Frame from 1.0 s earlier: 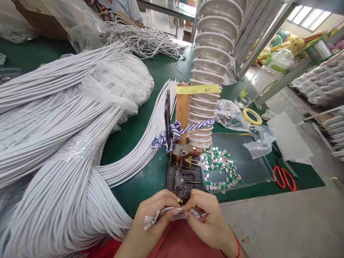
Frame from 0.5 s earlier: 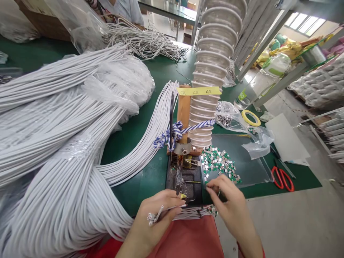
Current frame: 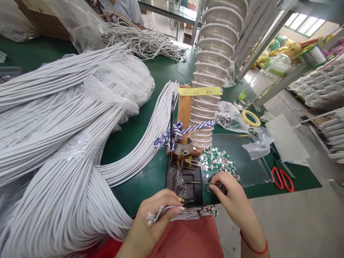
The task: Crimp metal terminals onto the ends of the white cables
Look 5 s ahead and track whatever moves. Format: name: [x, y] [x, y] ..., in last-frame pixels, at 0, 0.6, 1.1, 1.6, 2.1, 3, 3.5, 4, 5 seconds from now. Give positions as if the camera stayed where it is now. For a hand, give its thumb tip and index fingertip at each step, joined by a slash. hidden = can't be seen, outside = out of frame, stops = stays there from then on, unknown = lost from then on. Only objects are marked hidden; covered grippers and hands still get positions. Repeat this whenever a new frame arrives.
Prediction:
small bunch of white cables: [172, 213] [172, 213] [167, 211] [163, 211] [165, 209] [161, 208] [162, 208] [162, 212] [160, 210]
small green connector with metal plug: hidden [219, 177] [188, 202] [180, 199] [181, 200] [179, 197] [180, 199] [178, 201] [178, 198]
left hand: [178, 206]/[183, 211] [179, 204]/[182, 215] [178, 205]/[180, 214] [174, 203]/[177, 211] [174, 201]/[177, 211] [170, 198]/[174, 207] [171, 198]/[174, 209] [172, 203]/[178, 208] [172, 198]/[174, 210]
right hand: [213, 183]/[215, 191] [220, 179]/[217, 183] [189, 201]/[189, 205] [185, 203]/[182, 205] [185, 210]/[185, 203] [182, 196]/[184, 202] [185, 196]/[186, 203] [182, 198]/[180, 204] [184, 194]/[182, 202]

